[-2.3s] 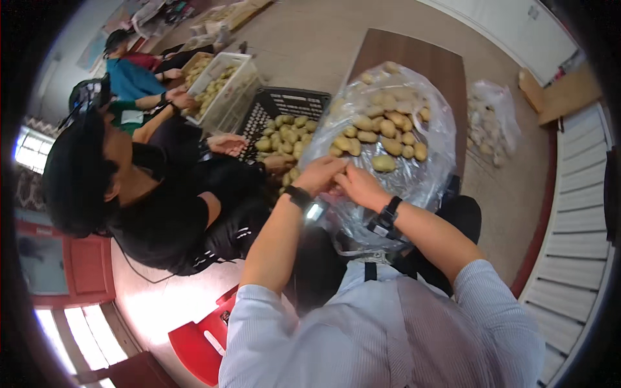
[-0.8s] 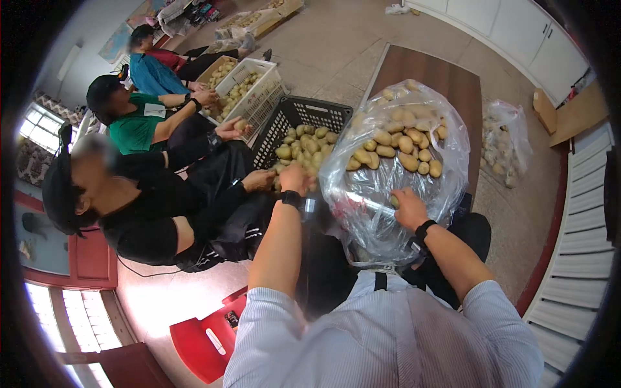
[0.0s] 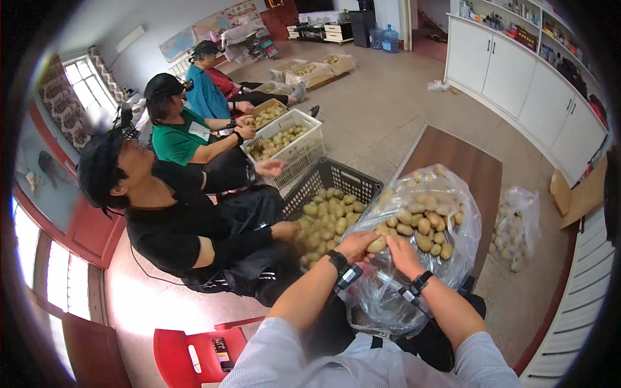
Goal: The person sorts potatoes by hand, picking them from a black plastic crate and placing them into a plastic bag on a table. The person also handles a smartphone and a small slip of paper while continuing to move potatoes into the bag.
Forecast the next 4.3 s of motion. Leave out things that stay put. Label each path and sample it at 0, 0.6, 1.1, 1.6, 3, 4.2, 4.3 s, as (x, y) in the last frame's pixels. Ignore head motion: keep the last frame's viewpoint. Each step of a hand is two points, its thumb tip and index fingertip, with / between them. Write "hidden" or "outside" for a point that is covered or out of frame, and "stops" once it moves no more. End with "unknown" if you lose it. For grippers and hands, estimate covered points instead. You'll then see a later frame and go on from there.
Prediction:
oval yellow potato: hidden hidden (418, 242) (419, 250) (382, 250) hidden hidden
oval yellow potato: hidden hidden hidden (436, 252) (436, 252) (416, 257) (412, 256)
left hand: (378, 230)/(380, 238) (338, 217)/(342, 217) (330, 223)/(331, 221) (324, 218)/(324, 217) (383, 237)/(383, 241) (322, 226)/(320, 223) (315, 228)/(314, 223)
right hand: (388, 241)/(390, 240) (425, 240)/(423, 223) (414, 260)/(415, 238) (413, 269)/(415, 248) (389, 240)/(381, 248) (414, 262)/(415, 254) (410, 261)/(411, 253)

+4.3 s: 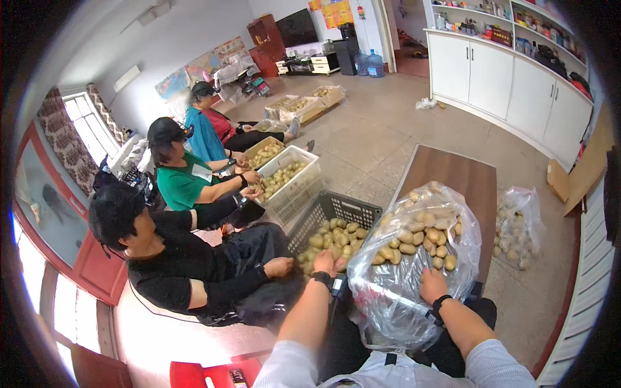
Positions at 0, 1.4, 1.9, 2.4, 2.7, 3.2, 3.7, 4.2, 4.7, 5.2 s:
oval yellow potato: (426, 274) (395, 259) (368, 249) hidden hidden hidden hidden hidden hidden hidden
small yellow potato: hidden hidden hidden hidden (427, 282) (432, 284) (412, 275) hidden hidden hidden
left hand: (335, 254)/(334, 249) (386, 250)/(387, 254) (354, 240)/(358, 244) (349, 241)/(353, 243) (341, 246)/(344, 244) (352, 244)/(351, 244) (377, 249)/(380, 254) (394, 259)/(393, 263) (364, 246)/(366, 248) (347, 256)/(347, 253)
right hand: (426, 280)/(426, 273) (409, 271)/(414, 263) (443, 268)/(451, 250) (431, 284)/(432, 275) (429, 288)/(429, 276) (432, 287)/(434, 277) (405, 277)/(414, 270) (406, 272)/(406, 266) (434, 290)/(431, 281) (428, 286)/(432, 273)

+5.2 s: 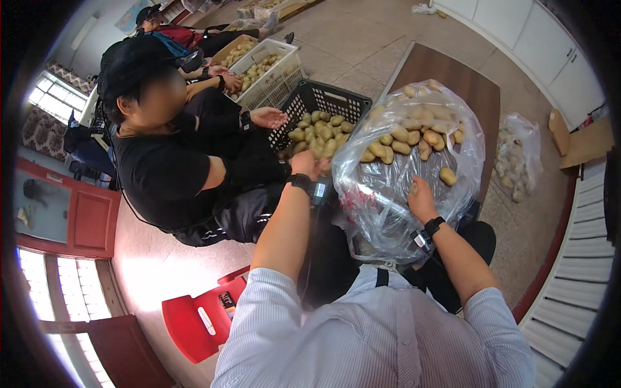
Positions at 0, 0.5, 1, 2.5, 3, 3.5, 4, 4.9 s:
clear plastic bag of potatoes: (408, 169) (408, 169) (408, 169) (408, 169) (408, 169) (408, 168) (409, 166) (419, 163)
small yellow potato: (413, 188) (396, 178) (367, 170) hidden hidden hidden hidden hidden
plump yellow potato: (447, 176) (447, 176) (447, 176) (416, 192) (362, 170) hidden hidden hidden
left hand: (316, 157)/(316, 153) (343, 148)/(345, 149) (370, 157)/(373, 161) (334, 147)/(335, 148) (360, 153)/(364, 161) (321, 145)/(320, 149) (365, 184)/(349, 192) (400, 204)/(406, 209)
right hand: (411, 190)/(414, 176) (392, 183)/(396, 173) (383, 176)/(384, 161) (410, 194)/(412, 189) (370, 163)/(365, 167) (386, 226)/(398, 218) (406, 213)/(414, 209) (412, 187)/(408, 202)

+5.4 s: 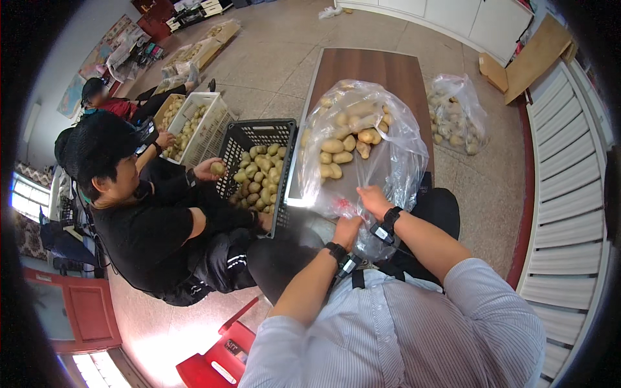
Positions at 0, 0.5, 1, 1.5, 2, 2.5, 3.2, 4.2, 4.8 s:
clear plastic bag of potatoes: (360, 162) (355, 173) (354, 174) (353, 172) (347, 171) (348, 172) (343, 178) stops
large pale potato: hidden hidden hidden hidden hidden hidden (325, 175) (261, 186) (256, 189)
left hand: (361, 217)/(362, 219) (326, 203)/(334, 208) (328, 209)/(333, 210) (320, 198)/(324, 199) (289, 168)/(287, 165) (290, 168)/(293, 169) (314, 171)/(317, 174) (249, 178)/(256, 180) (250, 189)/(253, 185)
right hand: (356, 187)/(358, 193) (356, 212)/(359, 213) (352, 181)/(359, 173) (341, 138)/(338, 126) (352, 121)/(356, 118) (339, 168)/(330, 157) (326, 177)/(325, 170) (329, 192)/(319, 187) (336, 195)/(331, 192)

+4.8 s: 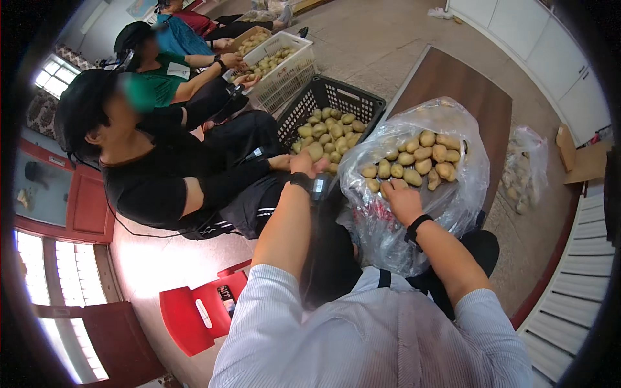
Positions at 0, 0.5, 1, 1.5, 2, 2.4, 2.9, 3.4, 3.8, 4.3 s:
long pale potato: (390, 185) (397, 186) (392, 171) (362, 163) hidden hidden hidden hidden hidden hidden
left hand: (308, 148)/(313, 145) (320, 140)/(321, 139) (352, 148)/(351, 149) (358, 152)/(365, 154) (320, 146)/(323, 144) (335, 145)/(338, 146) (367, 170)/(366, 173) (364, 164)/(364, 166) (367, 168)/(366, 172) (379, 156)/(378, 163)
right hand: (394, 193)/(390, 187) (390, 196)/(389, 193) (387, 172)/(387, 172) (373, 160)/(372, 167) (372, 184)/(363, 173) (368, 184)/(359, 172) (387, 188)/(377, 172) (402, 190)/(394, 179) (401, 197)/(397, 190) (382, 175)/(388, 158)

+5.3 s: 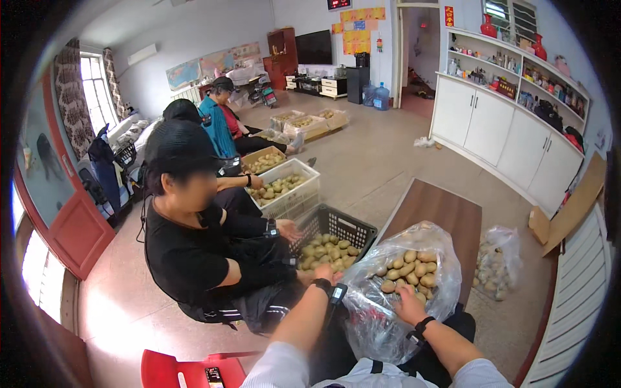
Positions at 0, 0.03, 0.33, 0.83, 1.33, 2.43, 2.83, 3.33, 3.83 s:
left hand: (337, 268)/(333, 265) (337, 270)/(333, 266) (340, 267)/(331, 267) (354, 258)/(358, 259) (356, 266)/(360, 267) (391, 275)/(392, 281) (382, 271)/(386, 276) (355, 266)/(359, 270) (359, 261)/(362, 265)

